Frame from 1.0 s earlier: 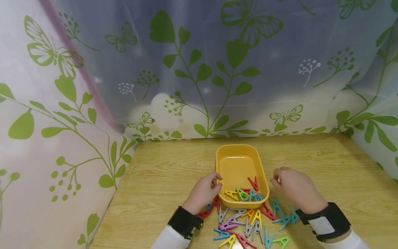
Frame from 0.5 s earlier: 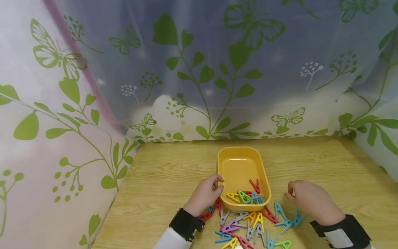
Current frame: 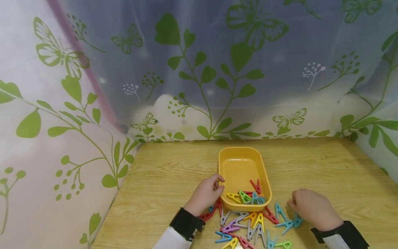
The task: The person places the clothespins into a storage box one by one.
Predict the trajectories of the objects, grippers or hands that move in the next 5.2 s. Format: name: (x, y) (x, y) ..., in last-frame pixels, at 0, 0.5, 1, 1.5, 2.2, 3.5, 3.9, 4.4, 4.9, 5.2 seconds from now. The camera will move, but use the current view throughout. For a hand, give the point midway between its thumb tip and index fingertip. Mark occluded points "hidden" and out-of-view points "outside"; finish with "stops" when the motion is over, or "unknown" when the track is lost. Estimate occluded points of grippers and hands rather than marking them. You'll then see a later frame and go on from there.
teal clothespin: (298, 221) (298, 221) (301, 223) (301, 220) (297, 213) (290, 191) hidden hidden hidden hidden
right hand: (287, 201) (290, 205) (290, 204) (287, 200) (285, 196) (281, 179) (263, 173) (247, 186) (249, 191) (248, 191)

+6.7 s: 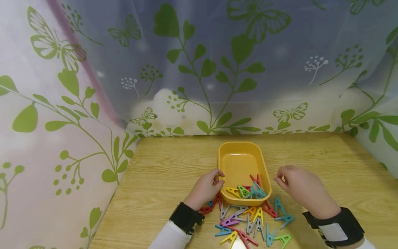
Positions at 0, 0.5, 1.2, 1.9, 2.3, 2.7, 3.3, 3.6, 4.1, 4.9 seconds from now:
light blue clothespin: (279, 205) (279, 205) (278, 204) (288, 180) (272, 172) (250, 178) (249, 185) (248, 185) (248, 186) (251, 188)
right hand: (273, 179) (277, 203) (278, 202) (288, 184) (273, 176) (253, 180) (252, 185) (252, 186) (251, 186) (243, 188)

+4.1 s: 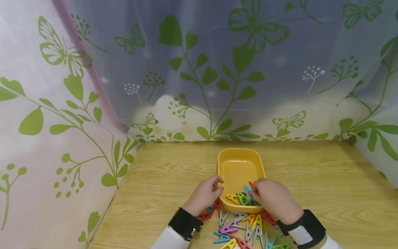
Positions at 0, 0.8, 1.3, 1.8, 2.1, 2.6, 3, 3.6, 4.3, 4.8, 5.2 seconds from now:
purple clothespin: (228, 228) (228, 228) (228, 228) (226, 228) (226, 228) (224, 219) (238, 189) (244, 191) (241, 183) stops
right hand: (251, 192) (242, 194) (230, 224) (231, 226) (232, 226) (230, 215) (243, 190) (248, 192) (246, 189) (236, 200) (229, 221)

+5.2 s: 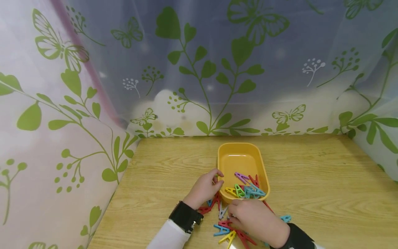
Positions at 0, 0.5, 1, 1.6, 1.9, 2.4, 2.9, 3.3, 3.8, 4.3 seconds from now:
blue clothespin: (222, 230) (222, 230) (218, 231) (218, 233) (219, 233) (218, 233) (223, 201) (238, 184) (240, 189) (241, 190)
right hand: (229, 215) (223, 227) (219, 231) (220, 232) (220, 232) (218, 231) (224, 203) (238, 187) (241, 190) (241, 189)

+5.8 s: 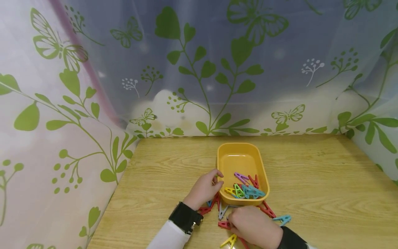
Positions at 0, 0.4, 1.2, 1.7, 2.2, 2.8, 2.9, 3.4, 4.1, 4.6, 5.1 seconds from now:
coral red clothespin: (225, 225) (223, 227) (232, 196) (248, 177) (250, 182) stops
yellow clothespin: (231, 240) (231, 240) (231, 240) (231, 240) (231, 240) (231, 240) (231, 240) (231, 240) (231, 240) (221, 245) (222, 235)
right hand: (231, 224) (229, 225) (237, 197) (251, 179) (253, 182) (250, 182) (247, 183) (230, 207) (222, 237) (222, 237) (220, 224)

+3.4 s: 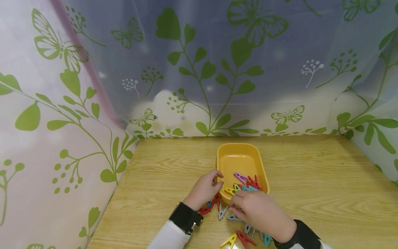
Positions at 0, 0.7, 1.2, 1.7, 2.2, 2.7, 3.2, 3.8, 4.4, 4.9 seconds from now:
yellow clothespin: (231, 241) (231, 241) (221, 244) (222, 235) (231, 195) (240, 189) (243, 188) (243, 186) (247, 190) (247, 190)
right hand: (230, 207) (222, 237) (222, 237) (220, 224) (232, 191) (242, 182) (245, 184) (243, 185) (232, 205) (230, 216)

